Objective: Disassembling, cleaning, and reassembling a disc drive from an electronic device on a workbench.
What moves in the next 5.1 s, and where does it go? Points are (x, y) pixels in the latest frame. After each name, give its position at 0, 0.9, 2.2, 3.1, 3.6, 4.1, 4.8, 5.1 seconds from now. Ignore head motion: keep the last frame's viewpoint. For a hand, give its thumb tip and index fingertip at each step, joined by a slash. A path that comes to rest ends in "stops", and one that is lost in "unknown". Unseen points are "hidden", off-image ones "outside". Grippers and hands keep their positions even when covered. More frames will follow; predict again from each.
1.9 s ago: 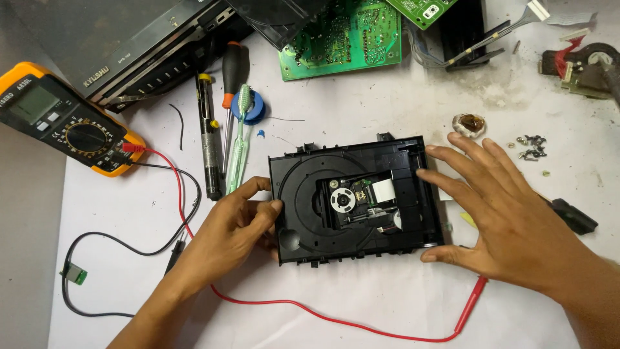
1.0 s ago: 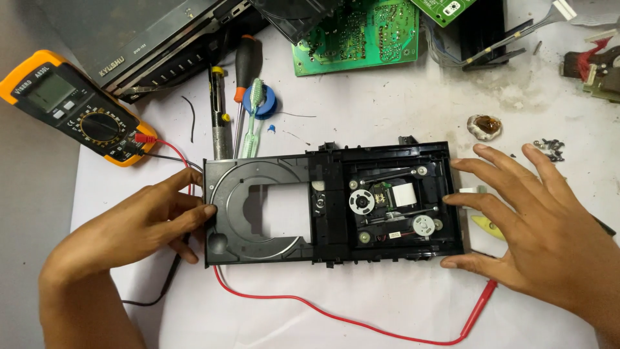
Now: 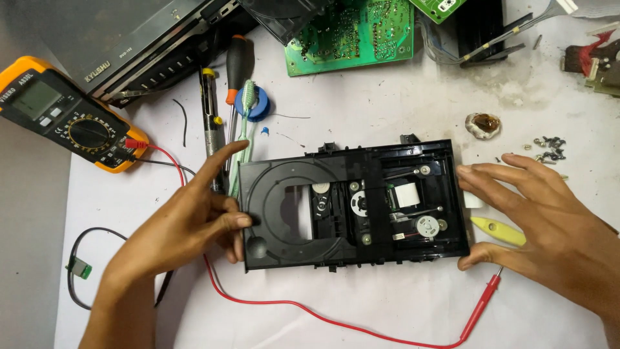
black disc drive mechanism with sliding tray: (356, 206) (377, 208) (373, 210) (375, 209) (374, 211) (381, 170) (307, 132) (306, 138)
thin metal screwdriver with red collar: hidden hidden (523, 272) (523, 272) (523, 272) (523, 272) (478, 247) (460, 237)
left hand: (251, 219)/(251, 149) (313, 218)/(304, 167) (310, 211)/(299, 213) (291, 199)/(289, 189) (320, 235)/(351, 221) (309, 225)/(301, 191) (257, 173)/(249, 150) (257, 176)/(250, 155)
right hand: (460, 262)/(469, 171) (395, 320)/(385, 240) (361, 284)/(360, 230) (365, 271)/(361, 229) (385, 290)/(387, 244) (592, 165)/(600, 146) (503, 261)/(494, 247) (468, 246)/(449, 243)

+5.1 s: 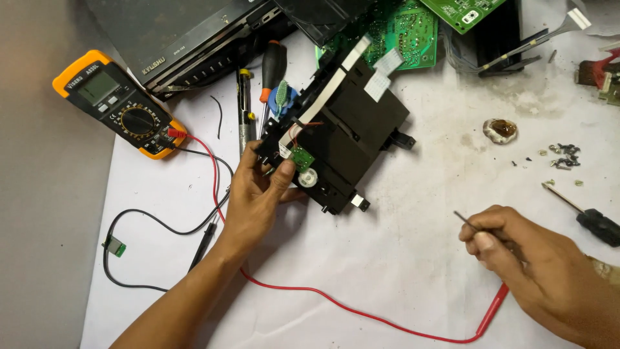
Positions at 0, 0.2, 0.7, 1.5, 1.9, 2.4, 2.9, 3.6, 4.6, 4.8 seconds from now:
black disc drive mechanism with sliding tray: (335, 131) (349, 145) (355, 146) stops
thin metal screwdriver with red collar: (477, 230) (448, 230) (495, 253) (414, 227) (413, 226) (405, 225) (403, 225) (427, 216) (404, 224) (404, 226)
left hand: (289, 163)/(282, 145) (301, 172)/(301, 151) (311, 180)/(301, 162) (332, 208)/(295, 156) (331, 207)/(294, 155) (331, 205)/(292, 138) stops
right hand: (484, 239)/(464, 238) (453, 240)/(442, 231) (562, 264)/(548, 267) (405, 238)/(401, 223) (421, 233)/(394, 230) (431, 223)/(386, 234) (434, 222)/(391, 239) (424, 222)/(403, 219) (410, 228)/(388, 228) (407, 231)/(386, 229)

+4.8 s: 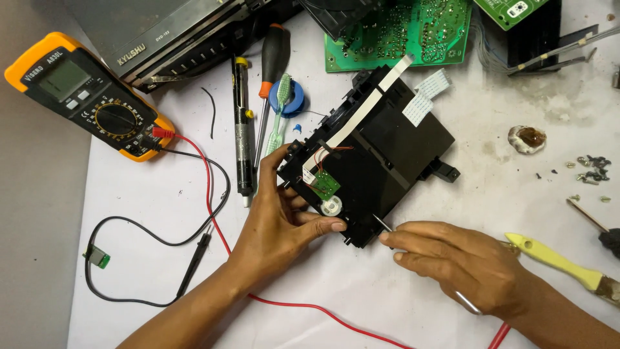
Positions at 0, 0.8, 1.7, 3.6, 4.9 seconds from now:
black disc drive mechanism with sliding tray: (367, 155) (370, 155) (372, 160) (466, 317) (389, 189)
thin metal screwdriver with red collar: (426, 263) (523, 276) (394, 235) hidden (515, 236)
left hand: (342, 224)/(296, 148) (342, 225)/(295, 143) (346, 235)/(302, 146) outside (319, 205)/(296, 184)
right hand: (426, 263)/(402, 258) (500, 265)/(477, 247) (441, 256)/(411, 264) unknown

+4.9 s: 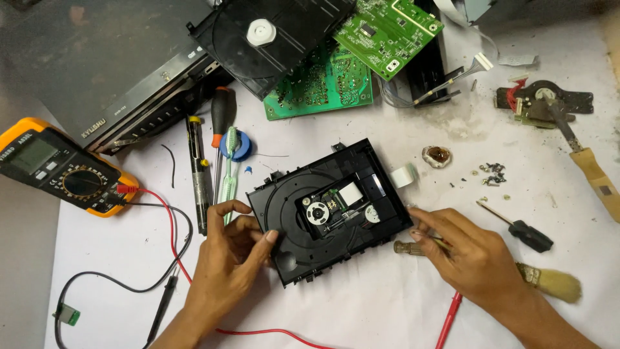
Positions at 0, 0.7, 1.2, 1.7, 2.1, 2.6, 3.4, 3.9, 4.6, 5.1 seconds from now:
black disc drive mechanism with sliding tray: (329, 211) (334, 214) (329, 220) (317, 221) (316, 221) (316, 217) (322, 219) (320, 221) (317, 215) (316, 214)
thin metal screwdriver with red collar: (431, 238) (421, 187) (407, 194) (415, 193) (421, 195) (428, 165) (485, 184) (487, 213) (463, 234) (467, 231)
yellow-handled paintbrush: (528, 274) (528, 274) (528, 274) (528, 274) (528, 274) (528, 274) (528, 274) (528, 274) (528, 274) (464, 237)
left hand: (270, 233)/(249, 217) (271, 217)/(263, 209) (246, 228)/(233, 242) (198, 239)/(178, 262) (191, 228)/(179, 246) (234, 225)/(223, 231) (236, 222)/(225, 231) (238, 221)/(228, 227) (241, 217)/(232, 219) (239, 218)/(229, 224)
right hand: (417, 234)/(410, 210) (405, 221)/(416, 228) (415, 217)/(428, 227) (428, 217)/(441, 228) (427, 217)/(442, 227) (446, 193)/(436, 188) (476, 217)/(475, 207) (492, 248)/(490, 239) (503, 312)/(497, 290) (496, 298)/(488, 272)

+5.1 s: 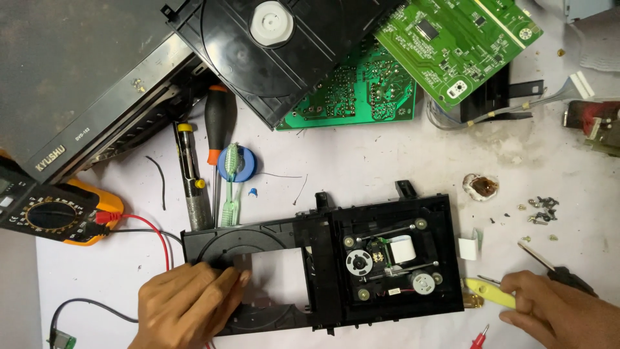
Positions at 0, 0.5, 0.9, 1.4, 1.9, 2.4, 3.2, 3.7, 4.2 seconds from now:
black disc drive mechanism with sliding tray: (335, 265) (335, 265) (336, 264) (333, 263) (311, 271) (311, 273) (316, 272) (330, 262) (328, 263)
yellow-handled paintbrush: (504, 297) (505, 296) (521, 304) (561, 329) (411, 280) (411, 269) (541, 258) (515, 247) (535, 239)
left hand: (244, 269)/(232, 278) (248, 272)/(232, 282) (246, 272)/(233, 281) (242, 273)/(229, 284) (259, 301)/(246, 293) (258, 288)/(235, 298) (256, 286)/(231, 301) (261, 280)/(248, 283) (260, 281)/(249, 284)
right hand: (508, 318)/(503, 290) (503, 311)/(502, 286) (502, 314)/(505, 293) (552, 336)/(548, 321) (425, 298)/(392, 279) (421, 285)/(391, 252) outside/(611, 245) (576, 226)/(557, 223) (556, 237)/(553, 213)

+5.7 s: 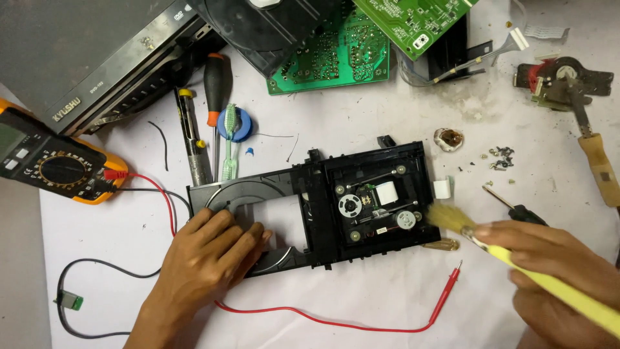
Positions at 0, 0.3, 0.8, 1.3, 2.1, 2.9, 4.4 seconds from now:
yellow-handled paintbrush: (518, 264) (499, 234) (515, 231) (490, 215) (511, 230) (524, 238) (498, 217)
left hand: (266, 229)/(253, 234) (265, 231)/(256, 230) (264, 233)/(256, 235) (266, 233)/(257, 234) (268, 234)/(259, 230) (194, 208)/(192, 212) (202, 205)/(179, 245)
right hand: (515, 266)/(503, 251) (472, 229)/(482, 237) (476, 211)/(482, 214) (466, 210)/(465, 216) (488, 213)/(503, 206) (502, 226)/(535, 251) (437, 229)/(438, 197)

